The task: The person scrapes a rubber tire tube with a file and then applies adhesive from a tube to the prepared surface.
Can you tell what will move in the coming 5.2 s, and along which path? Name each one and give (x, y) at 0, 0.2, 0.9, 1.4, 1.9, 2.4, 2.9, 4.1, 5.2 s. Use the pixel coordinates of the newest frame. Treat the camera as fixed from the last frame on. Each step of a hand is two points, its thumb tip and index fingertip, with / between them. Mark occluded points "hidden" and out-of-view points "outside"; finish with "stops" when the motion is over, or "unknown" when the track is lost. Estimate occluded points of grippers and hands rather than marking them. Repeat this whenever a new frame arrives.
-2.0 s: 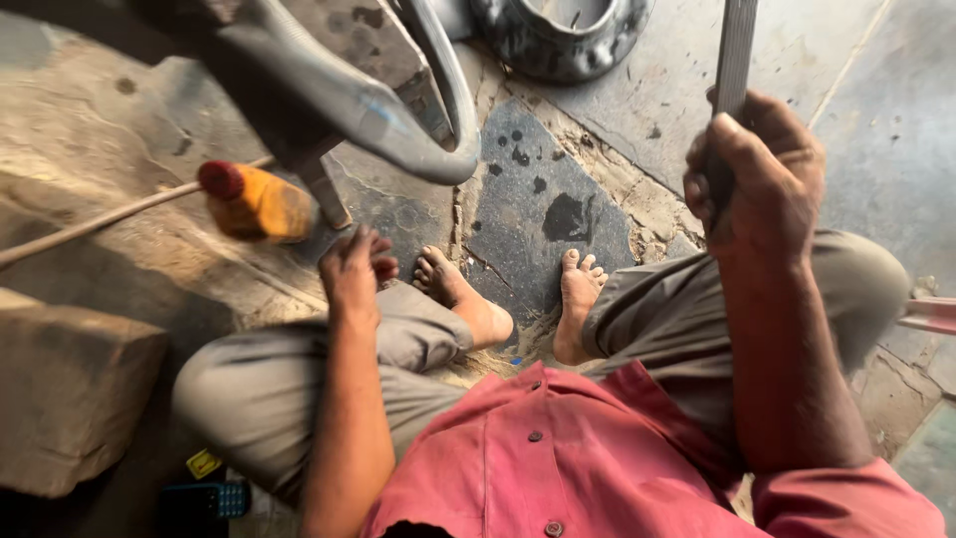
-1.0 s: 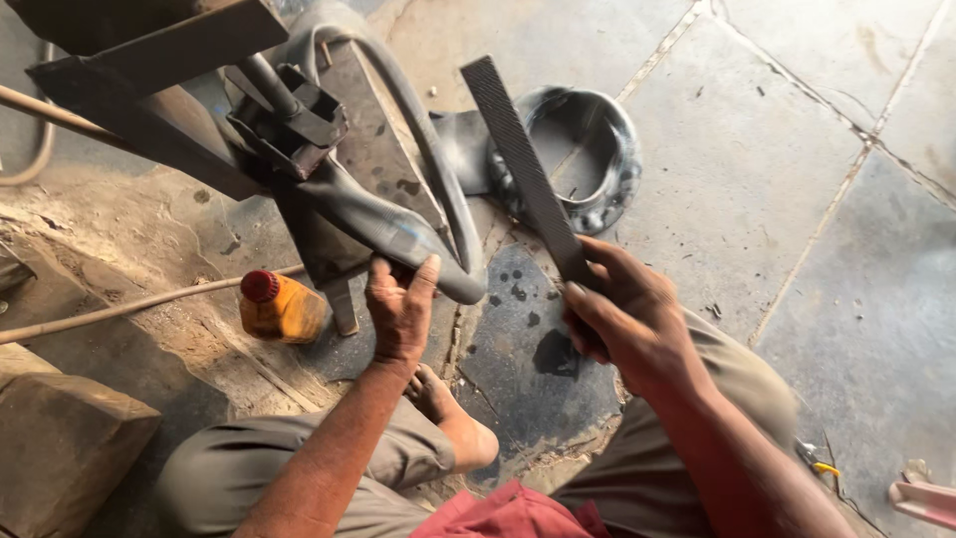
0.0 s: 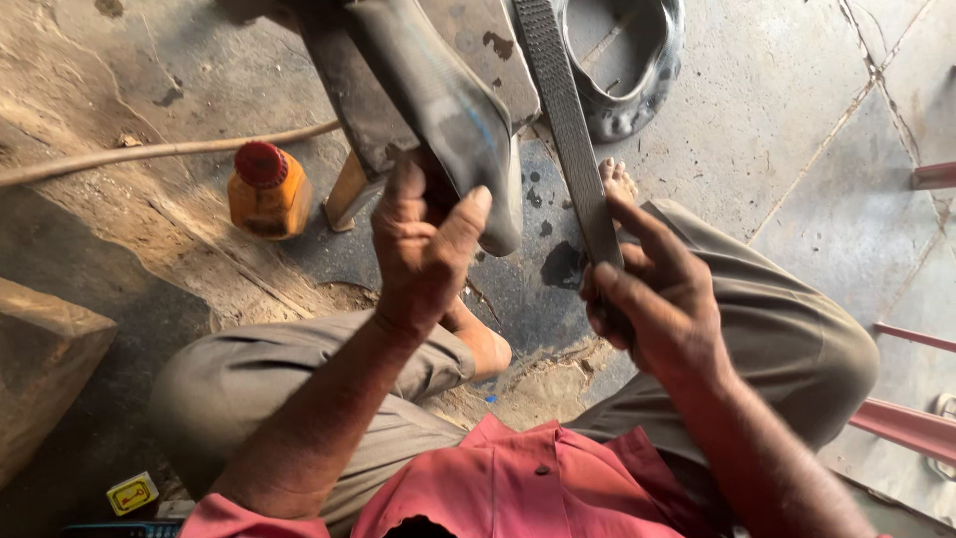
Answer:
flat metal file: (571, 134) (549, 171) (541, 217) (534, 219) (522, 186) (494, 152) (494, 136) (527, 175) (535, 177)
thin gray rubber inner tube with blue stripe: (453, 112) (452, 115) (447, 108) (438, 96) (430, 96) (422, 110) (423, 108) (420, 107) (439, 122)
left hand: (482, 197)/(469, 158) (485, 201)/(481, 168) (479, 211)/(479, 162) (483, 208)/(484, 170) (489, 208)/(491, 181) (480, 206)/(485, 188) (475, 204)/(482, 189) (484, 215)/(480, 183) (485, 207)/(477, 204)
right hand: (611, 275)/(613, 199) (573, 304)/(596, 232) (583, 342)/(589, 270) (571, 325)/(577, 257) (559, 293)/(564, 232) (534, 261)/(541, 201) (540, 256)/(547, 193) (579, 266)/(577, 189) (580, 276)/(582, 204)

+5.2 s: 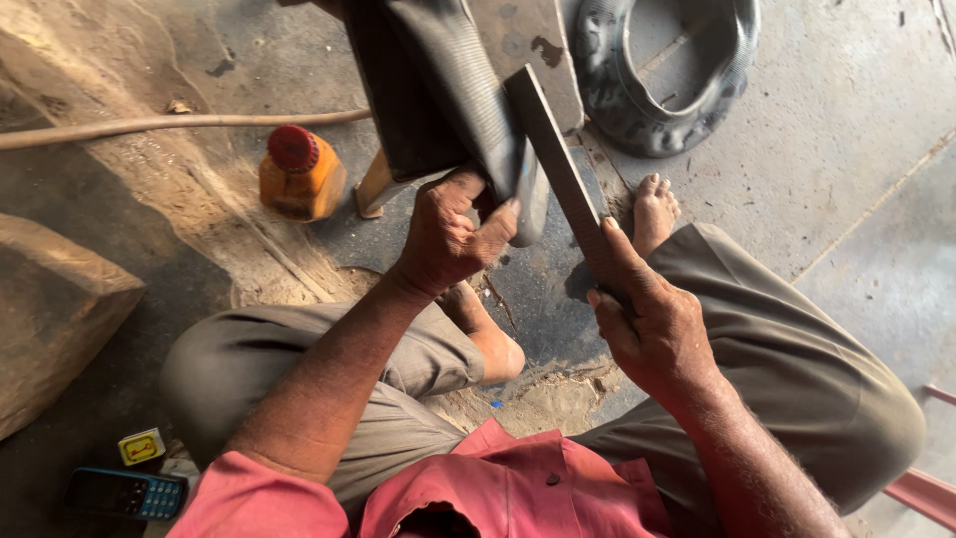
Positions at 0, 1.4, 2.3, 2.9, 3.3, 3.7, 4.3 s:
flat metal file: (569, 187) (573, 177) (583, 165) (581, 164) (570, 168) (556, 152) (551, 177)
thin gray rubber inner tube with blue stripe: (478, 117) (490, 120) (496, 111) (498, 113) (496, 113) (484, 109) (476, 107)
left hand: (513, 210)/(505, 206) (520, 201)/(505, 157) (526, 202)/(510, 167) (524, 200)/(515, 170) (521, 197)/(515, 171) (517, 191)/(511, 159) (524, 199)/(520, 175)

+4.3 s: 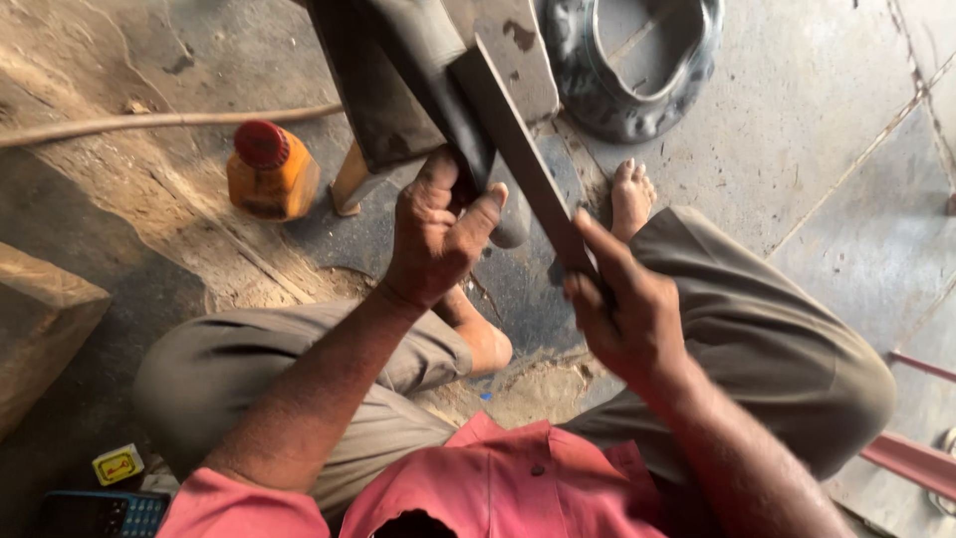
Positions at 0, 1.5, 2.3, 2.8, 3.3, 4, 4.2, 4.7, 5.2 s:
flat metal file: (527, 167) (595, 133) (607, 130) (594, 129) (592, 136) (554, 195) (559, 196) (572, 196) (549, 210)
thin gray rubber inner tube with blue stripe: (445, 97) (466, 110) (471, 110) (470, 107) (474, 105) (449, 102) (453, 104) (465, 109) (441, 94)
left hand: (500, 192)/(495, 166) (495, 205)/(490, 167) (503, 204)/(496, 169) (503, 205)/(498, 169) (496, 196)/(480, 161) (478, 185)/(458, 154) stops
right hand: (574, 275)/(585, 216) (613, 249)/(626, 183) (624, 253)/(638, 189) (619, 256)/(630, 193) (615, 257)/(628, 192) (612, 338)/(622, 248) (622, 345)/(627, 250) (657, 338)/(631, 250) (662, 305)/(574, 283)

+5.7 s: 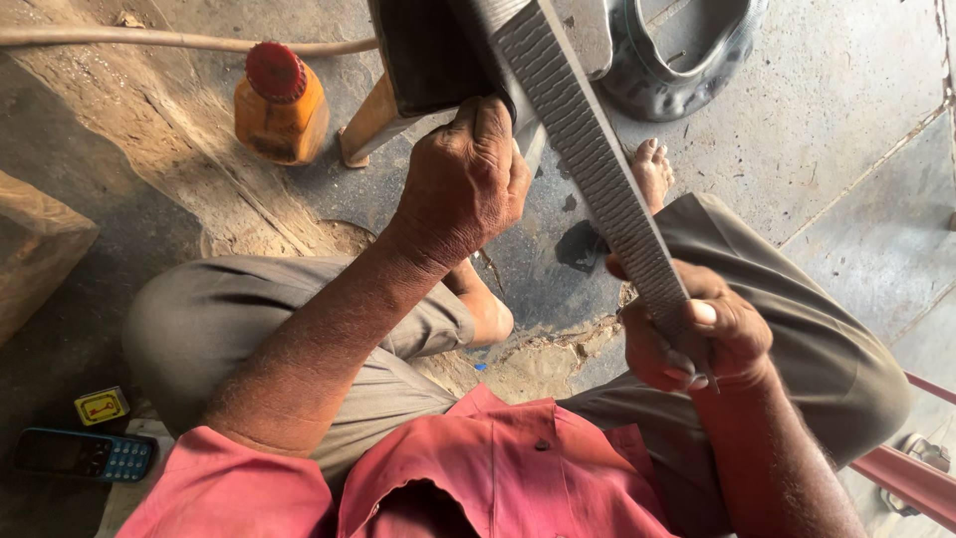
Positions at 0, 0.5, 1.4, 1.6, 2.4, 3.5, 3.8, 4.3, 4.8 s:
flat metal file: (600, 172) (703, 133) (697, 109) (685, 110) (601, 126) (579, 115) (569, 119) (573, 113) (607, 108)
thin gray rubber inner tube with blue stripe: (485, 37) (521, 57) (520, 61) (519, 63) (519, 65) (512, 68) (504, 68) (512, 74) (527, 69)
left hand: (511, 141)/(496, 105) (513, 142)/(498, 98) (548, 154)/(525, 110) (546, 153)/(532, 100) (546, 153)/(537, 147) (550, 163)/(553, 142) (553, 164)/(556, 146) (551, 166)/(552, 151) (549, 165)/(549, 150)
right hand: (707, 308)/(620, 270) (684, 305)/(652, 262) (686, 263)/(660, 222) (672, 265)/(671, 188) (621, 266)/(654, 197) (609, 234)/(635, 169) (608, 245)/(638, 182) (608, 239)/(636, 176) (625, 229)/(660, 157)

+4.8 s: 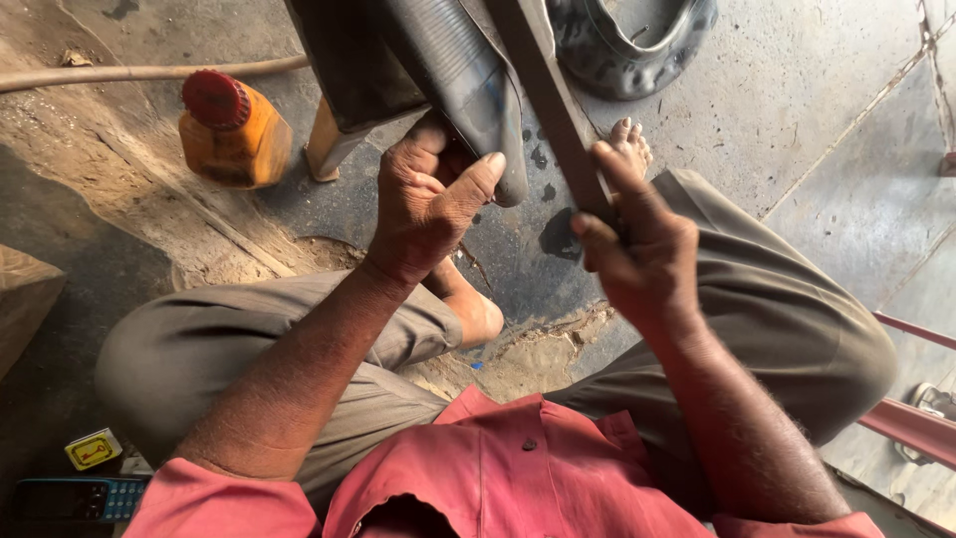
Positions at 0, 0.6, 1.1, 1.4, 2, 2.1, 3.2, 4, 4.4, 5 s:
flat metal file: (553, 102) (585, 101) (537, 108) (530, 103) (511, 111) (510, 109) (509, 113) (511, 104) (506, 106) (492, 104)
thin gray rubber inner tube with blue stripe: (463, 72) (470, 71) (460, 71) (451, 70) (446, 74) (445, 73) (450, 78) (444, 76) (440, 73) (416, 62)
left hand: (499, 166)/(497, 150) (504, 166)/(498, 135) (502, 160)/(501, 145) (505, 163)/(507, 136) (499, 166)/(493, 121) (506, 164)/(499, 119) (499, 169)/(502, 137) (493, 167)/(490, 147) (487, 157)/(486, 159) (444, 116)/(438, 168)
right hand: (586, 221)/(611, 145) (606, 218)/(616, 153) (571, 229)/(593, 160) (567, 221)/(587, 157) (569, 233)/(584, 176) (567, 228)/(579, 170) (564, 228)/(580, 168) (558, 217)/(569, 156) (549, 225)/(563, 161) (549, 232)/(567, 153)

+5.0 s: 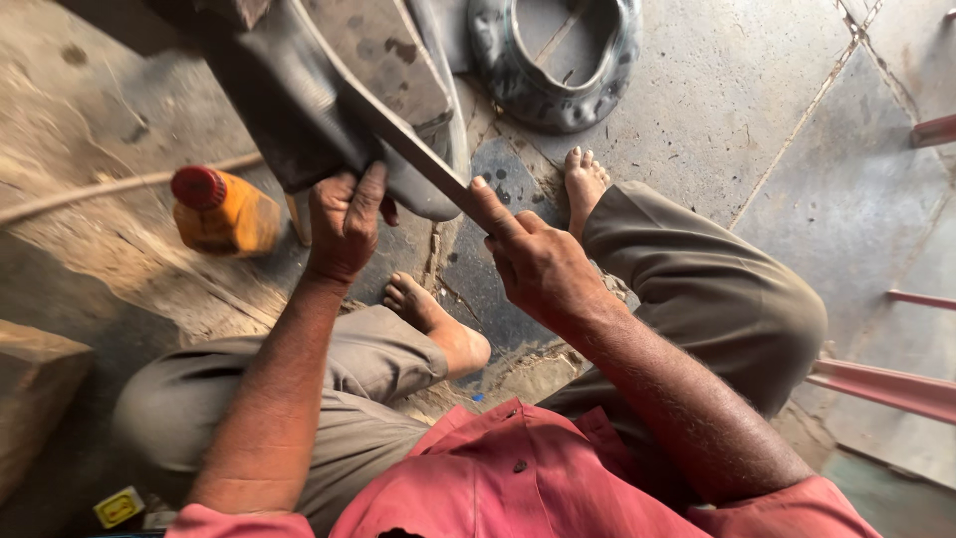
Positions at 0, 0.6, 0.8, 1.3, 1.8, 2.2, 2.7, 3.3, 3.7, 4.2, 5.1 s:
flat metal file: (415, 152) (445, 161) (456, 161) (473, 177) (444, 154) (438, 127) (442, 131) (473, 141) (453, 121) (473, 134) (456, 123)
thin gray rubber inner tube with blue stripe: (351, 131) (347, 117) (351, 119) (351, 119) (354, 126) (376, 111) (358, 92) (362, 76) (363, 83) (375, 91) (364, 91)
left hand: (380, 168)/(387, 210) (364, 177)/(387, 192) (416, 266)/(394, 274) (437, 274)/(435, 268) (411, 180)/(394, 177) (452, 161)/(432, 133) (439, 173)/(414, 125) (426, 160)/(418, 151) (425, 165)/(423, 144) (434, 172)/(428, 138) (429, 171)/(410, 127)
right hand: (488, 247)/(482, 179) (512, 245)/(492, 177) (512, 235)/(495, 171) (507, 221)/(499, 164) (511, 222)/(491, 156) (520, 210)/(492, 152) (518, 212)/(507, 143) (518, 258)/(522, 186) (506, 224)/(503, 156) (519, 241)/(523, 180) (501, 220)/(504, 161)

